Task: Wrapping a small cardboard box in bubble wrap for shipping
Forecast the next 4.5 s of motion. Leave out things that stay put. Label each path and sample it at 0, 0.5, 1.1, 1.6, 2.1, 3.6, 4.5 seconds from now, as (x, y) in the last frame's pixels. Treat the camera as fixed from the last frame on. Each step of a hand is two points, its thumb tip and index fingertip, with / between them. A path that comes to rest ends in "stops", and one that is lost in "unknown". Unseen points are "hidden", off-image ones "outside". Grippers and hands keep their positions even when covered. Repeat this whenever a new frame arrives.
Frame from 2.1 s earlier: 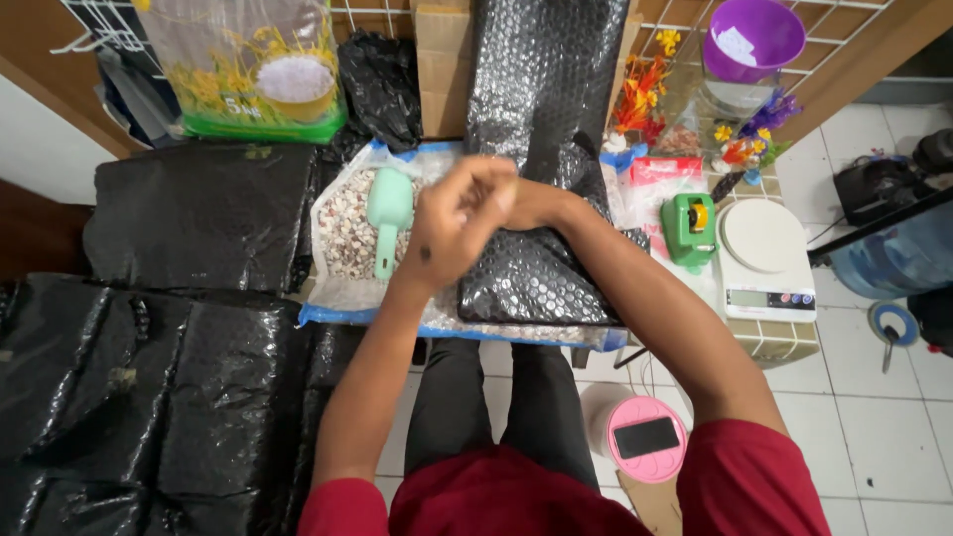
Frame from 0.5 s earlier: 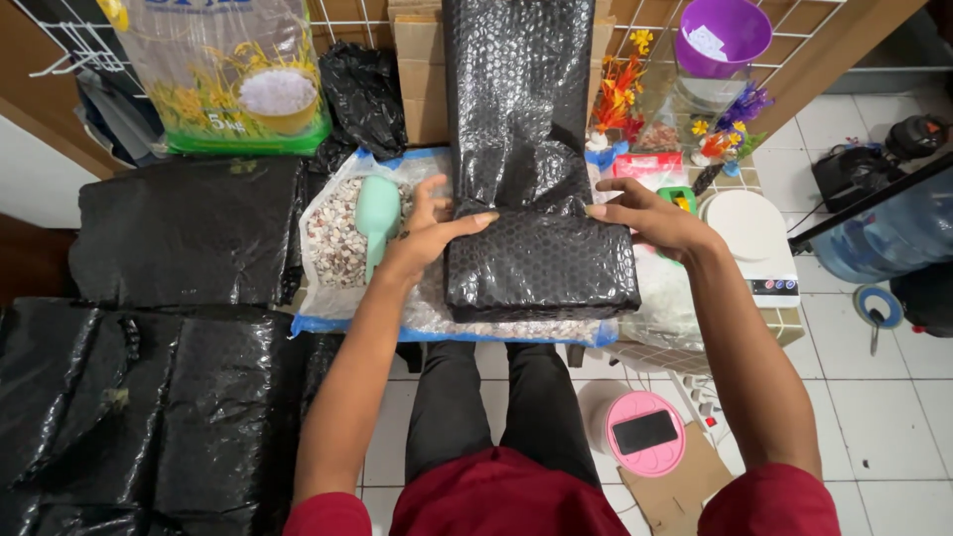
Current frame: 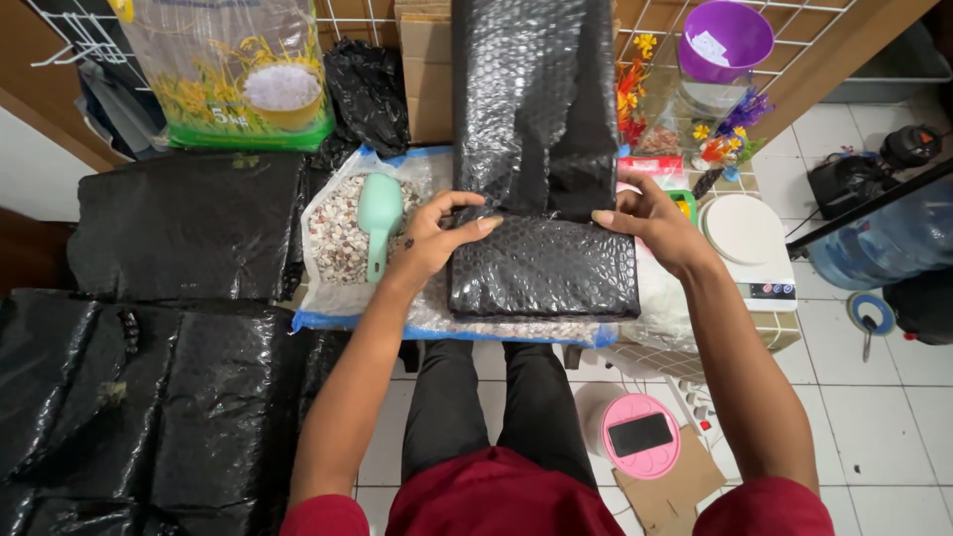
black bubble-wrap package: (542, 238) (543, 237) (544, 235) (540, 215) (537, 220) (533, 254) (535, 261)
left hand: (497, 226)/(483, 198) (483, 218)/(485, 210) (489, 221)/(452, 162) (472, 205)/(469, 188) (468, 185)/(467, 178) (465, 215)/(461, 220) (458, 251)/(471, 243)
right hand: (599, 221)/(608, 179) (607, 210)/(609, 204) (606, 230)/(606, 203) (613, 210)/(623, 181) (609, 200)/(617, 190) (609, 240)/(609, 232) (613, 281)/(602, 253)

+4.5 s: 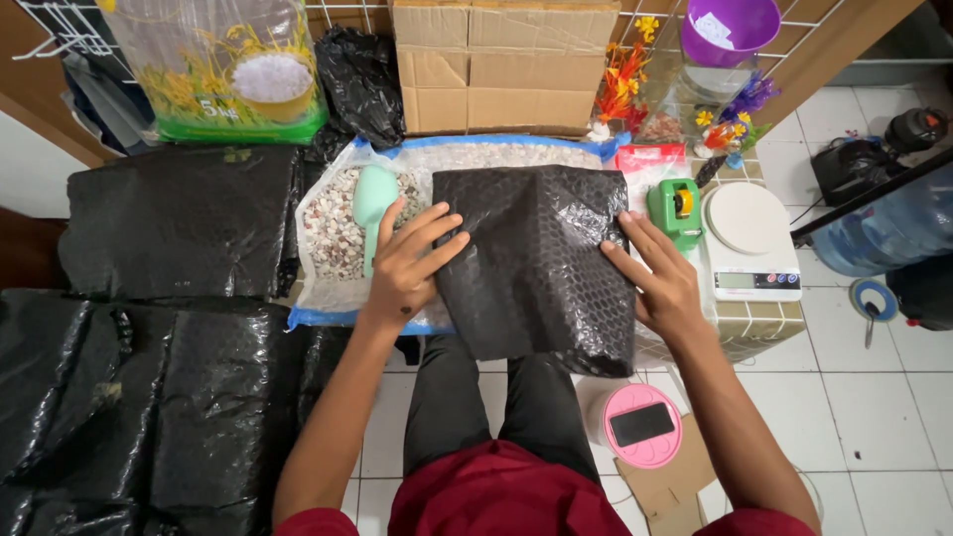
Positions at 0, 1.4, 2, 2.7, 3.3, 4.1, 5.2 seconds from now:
black bubble-wrap package: (536, 256) (526, 240) stops
left hand: (457, 247)/(471, 238) (457, 229)/(460, 213) (422, 251)/(446, 209) (445, 155)/(433, 160) (444, 151)/(441, 159) (449, 207)/(434, 174) (451, 209)/(432, 168)
right hand: (616, 275)/(605, 247) (621, 224)/(615, 224) (616, 166)/(622, 162) (611, 164)/(619, 180) (616, 161)/(616, 173) (607, 191)/(635, 161) (617, 185)/(627, 173)

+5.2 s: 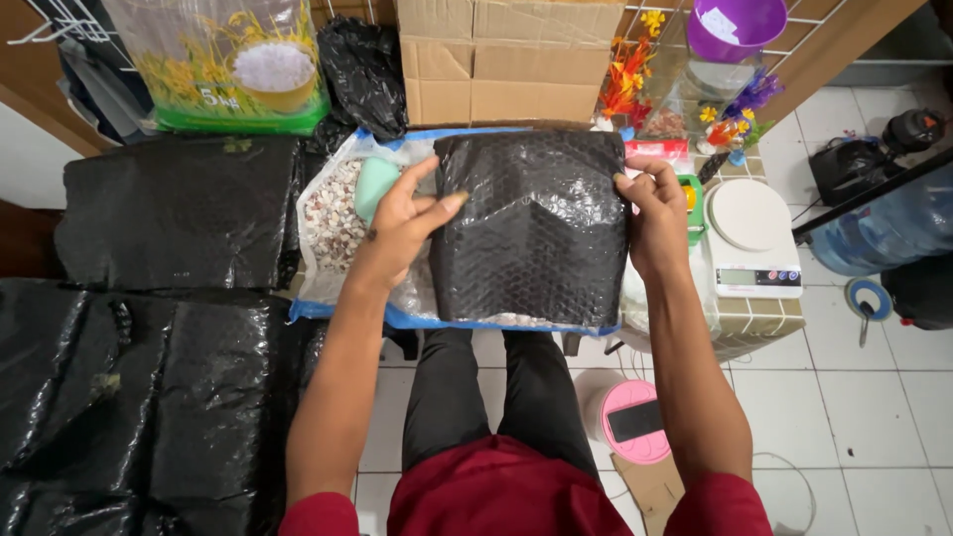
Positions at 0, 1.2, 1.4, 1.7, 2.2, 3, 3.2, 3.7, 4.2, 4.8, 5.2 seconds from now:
black bubble-wrap package: (530, 228) (530, 228) (531, 227) (534, 227) (531, 220) (532, 187) (529, 172) (527, 172) (525, 158) (529, 152) (526, 185)
left hand: (456, 203)/(436, 161) (453, 242)/(453, 275) (462, 251)/(458, 285) (473, 259)/(458, 290) (475, 248)/(458, 276) (462, 171)/(465, 200) (464, 164)/(469, 194) (462, 177)/(428, 189) (437, 229)/(458, 161) (446, 170)/(467, 144) (460, 163)/(461, 136)
right hand: (621, 181)/(631, 169) (614, 242)/(615, 237) (612, 240)/(612, 239) (611, 236)/(610, 236) (610, 227)/(611, 236) (619, 150)/(621, 177) (615, 135)/(621, 160) (620, 127)/(644, 127) (618, 118)/(622, 120) (609, 198)/(615, 128) (610, 191)/(614, 152)

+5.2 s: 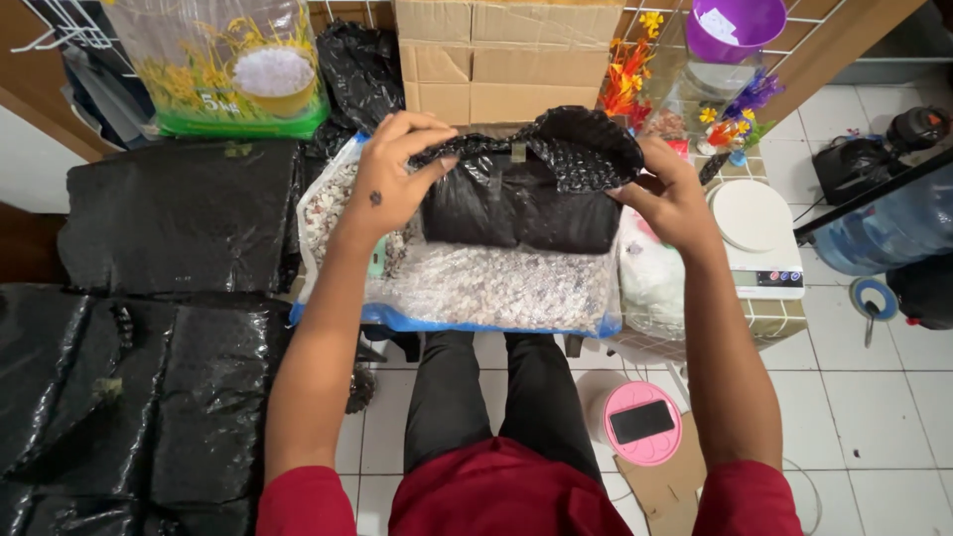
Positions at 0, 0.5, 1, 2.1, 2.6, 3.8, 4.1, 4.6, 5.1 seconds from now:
black bubble-wrap package: (524, 186) (523, 197) (517, 209) (530, 209) (532, 210) (526, 210) (522, 207) (519, 210) (524, 191)
left hand: (457, 164)/(458, 137) (458, 166)/(470, 146) (452, 179)/(484, 173) (447, 185)/(483, 183) (448, 184)/(482, 185) (452, 176)/(466, 138) (453, 173)/(465, 146) (471, 191)/(469, 166) (484, 193)/(467, 149)
right hand: (608, 191)/(613, 152) (601, 199)/(616, 151) (508, 182)/(511, 174) (806, 299)/(797, 309) (786, 304)/(796, 304) (578, 209)/(590, 150) (593, 194)/(586, 174) (601, 203)/(579, 169) (573, 192)/(576, 157)

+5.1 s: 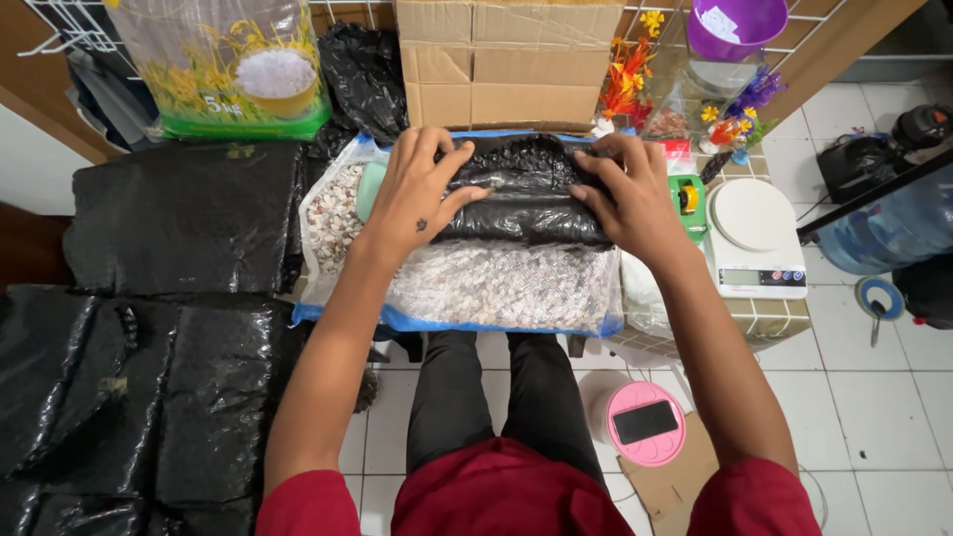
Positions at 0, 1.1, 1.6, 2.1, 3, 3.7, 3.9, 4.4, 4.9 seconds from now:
black bubble-wrap package: (524, 191) (515, 199) (510, 203) (512, 209) (522, 214) (524, 218) (523, 213) (522, 219) (526, 221)
left hand: (485, 193)/(467, 148) (487, 205)/(486, 156) (476, 157)/(456, 161) (469, 164)/(440, 161) (518, 206)/(530, 178) (530, 219)/(544, 184) (530, 216)/(551, 184) (525, 228)/(563, 207) (531, 239)/(571, 214)
right hand: (573, 191)/(577, 157) (522, 173)/(527, 159) (528, 160)/(538, 164) (533, 166)/(542, 161) (523, 196)/(536, 182) (610, 206)/(606, 193) (586, 214)/(582, 213) (587, 219)/(574, 222) (587, 203)/(599, 200)

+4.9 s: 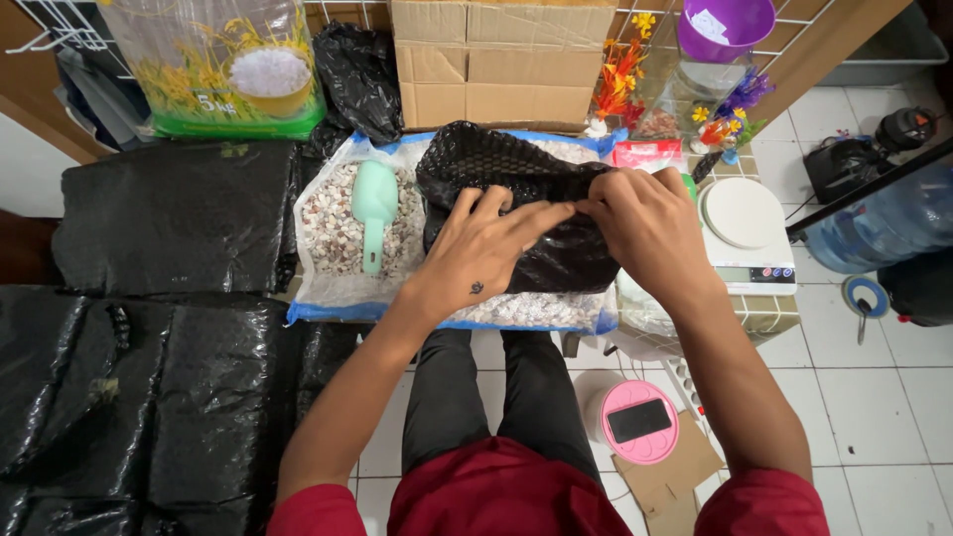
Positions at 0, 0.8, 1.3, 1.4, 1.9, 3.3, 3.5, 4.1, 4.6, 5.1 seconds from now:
black bubble-wrap package: (521, 217) (523, 224) (523, 224) (523, 222) (523, 214) (520, 190) stops
left hand: (526, 234)/(565, 210) (525, 241)/(560, 220) (521, 231)/(557, 208) (517, 222)/(558, 200) (536, 205)/(531, 162) (462, 162)/(456, 140) (460, 150)/(431, 98) (457, 149)/(442, 132) (447, 163)/(444, 122) (448, 161)/(456, 149)
right hand: (581, 199)/(593, 196) (614, 210)/(601, 178) (613, 218)/(613, 213) (616, 211)/(607, 200) (615, 204)/(595, 202) (589, 162)/(587, 136) (592, 158)/(591, 123) (588, 156)/(589, 133) (589, 151)/(588, 126) (590, 154)/(587, 139)

